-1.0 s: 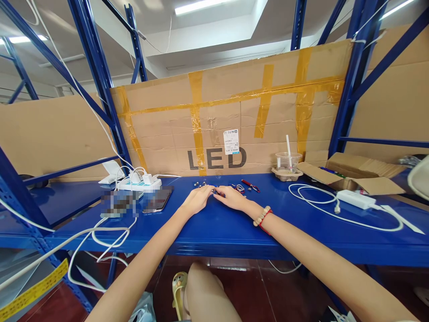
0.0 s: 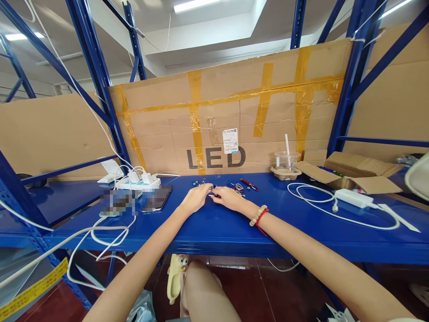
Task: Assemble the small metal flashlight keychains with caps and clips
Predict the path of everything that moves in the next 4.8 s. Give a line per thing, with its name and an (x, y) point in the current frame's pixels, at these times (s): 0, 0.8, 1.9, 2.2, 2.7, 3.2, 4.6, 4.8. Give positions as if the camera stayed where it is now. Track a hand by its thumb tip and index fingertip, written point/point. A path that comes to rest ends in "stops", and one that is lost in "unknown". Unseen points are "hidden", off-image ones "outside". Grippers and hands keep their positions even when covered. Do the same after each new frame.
right hand: (212, 197)/(212, 200) (210, 196)/(209, 196) (215, 183)/(211, 183) (214, 185)/(209, 183) (214, 185)/(209, 185) stops

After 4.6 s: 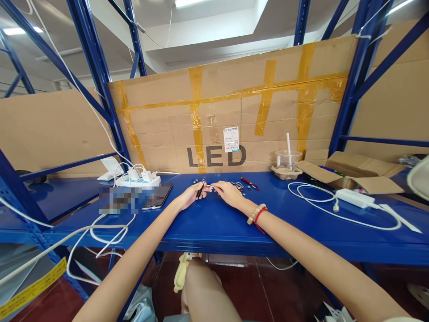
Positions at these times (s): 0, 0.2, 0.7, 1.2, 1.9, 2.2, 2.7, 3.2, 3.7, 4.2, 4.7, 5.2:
black flashlight body: (200, 191) (200, 191) (202, 193) (201, 193) (203, 194) (202, 195) (203, 195) (204, 195) (203, 195) (202, 195) (202, 194) (211, 193)
left hand: (206, 182)/(208, 187) (206, 182)/(208, 187) (209, 184)/(209, 189) (209, 185)/(209, 190) (210, 188)/(211, 194) (210, 187)/(211, 193) (211, 188)/(211, 196) (211, 188)/(209, 196) (210, 188)/(211, 194) (210, 189)/(208, 195) (209, 186)/(210, 190) (215, 186)/(215, 195)
right hand: (215, 187)/(209, 186) (214, 187)/(210, 187) (211, 191)/(209, 190) (211, 191)/(207, 188) (211, 194)/(215, 202) (211, 193)/(214, 202) (212, 195)/(212, 201) (214, 195)/(212, 199) (214, 187)/(213, 192) (211, 185)/(207, 188) (211, 186)/(207, 186) (213, 187)/(211, 188)

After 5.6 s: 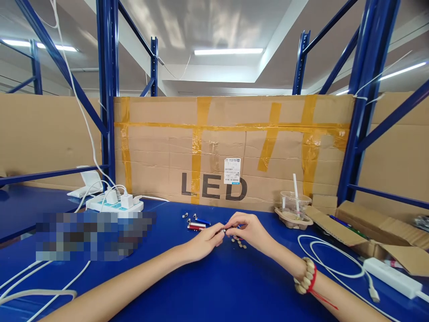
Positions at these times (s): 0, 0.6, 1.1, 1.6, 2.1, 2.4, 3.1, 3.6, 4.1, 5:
black flashlight body: (220, 232) (222, 245) (221, 242) (221, 236) (222, 243) (221, 243) (222, 238) (222, 236) (220, 238) (220, 245)
flashlight cap with black clip: (225, 232) (234, 251) (228, 246) (224, 243) (226, 251) (226, 251) (225, 245) (224, 243) (226, 243) (227, 251)
left hand: (227, 232)/(224, 240) (224, 247)/(224, 250) (223, 244)/(228, 242) (221, 235)/(225, 242) (224, 244)/(229, 248) (223, 245)/(229, 246) (221, 239)/(230, 239) (220, 238)/(228, 239) (224, 240)/(227, 241) (223, 247)/(222, 250)
right hand: (224, 232)/(225, 231) (227, 246)/(233, 245) (223, 240)/(234, 247) (227, 237)/(224, 236) (226, 242)/(228, 247) (224, 244)/(229, 245) (223, 240)/(230, 240) (230, 238)/(224, 237) (234, 237)/(225, 238) (232, 245)/(231, 252)

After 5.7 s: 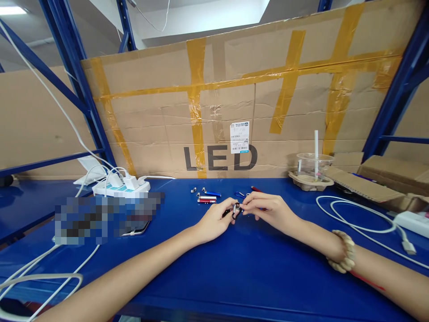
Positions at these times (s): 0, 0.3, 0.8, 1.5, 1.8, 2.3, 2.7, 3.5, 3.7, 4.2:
flashlight cap with black clip: (237, 211) (239, 215) (241, 214) (242, 215) (242, 211) (243, 214) (242, 212) (241, 210) (241, 210) (244, 219)
right hand: (247, 210)/(242, 213) (247, 212)/(243, 214) (246, 212)/(246, 217) (245, 216)/(250, 220) (245, 212)/(246, 215) (244, 216)/(248, 218) (240, 214)/(247, 217) (239, 207)/(242, 205) (240, 206)/(240, 204) (241, 215)/(238, 205)

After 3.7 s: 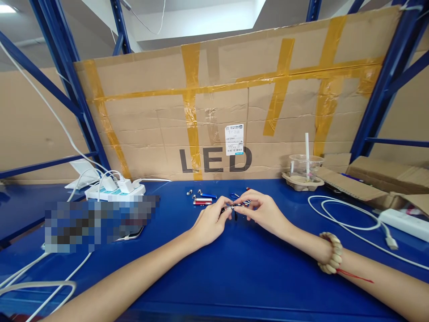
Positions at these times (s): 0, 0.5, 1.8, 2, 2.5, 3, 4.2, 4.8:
black flashlight body: (227, 208) (231, 216) (229, 207) (247, 185) (251, 190) (249, 190) stops
flashlight cap with black clip: (235, 212) (239, 220) (242, 215) (260, 189) (264, 198) hidden (266, 198) (266, 198)
red flashlight body: (202, 203) (202, 203) (202, 203) hidden hidden hidden (215, 214) (215, 214)
left hand: (230, 209)/(234, 207) (233, 218)/(236, 220) (235, 215)/(233, 197) (220, 200)/(220, 190) (213, 201)/(215, 199) (211, 203)/(209, 201) (229, 221)/(223, 208) (229, 223)/(225, 206)
right hand: (235, 208)/(235, 205) (236, 216)/(233, 206) (234, 203)/(225, 202) (255, 183)/(247, 184) (259, 192)/(256, 192) (252, 190)/(247, 190) (238, 212)/(235, 213) (240, 209)/(236, 212)

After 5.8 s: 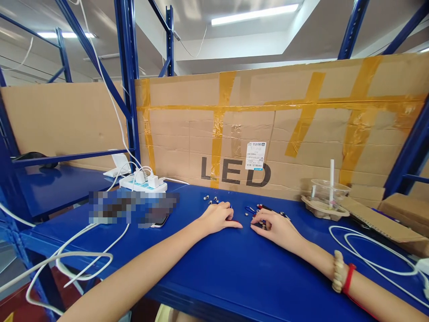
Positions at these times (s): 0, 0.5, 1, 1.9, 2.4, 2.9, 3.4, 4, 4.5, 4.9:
red flashlight body: (228, 218) hidden hidden hidden (238, 214) (244, 217) (245, 216) (237, 213) (238, 216) (241, 214)
left hand: (243, 227)/(227, 221) (242, 230)/(228, 222) (242, 227)/(228, 221) (245, 227)/(232, 219) (241, 216)/(239, 215) (247, 219)/(245, 219) (247, 219)/(246, 219) (241, 215)/(240, 214) (242, 219)/(242, 214) (241, 218)/(244, 217)
right hand: (253, 225)/(252, 226) (252, 227)/(249, 228) (250, 228)/(245, 224) (253, 227)/(252, 227) (255, 218)/(253, 218) (254, 220)/(249, 217) (255, 220)/(250, 217) (252, 223)/(248, 214) (247, 233)/(242, 213) (252, 224)/(242, 216)

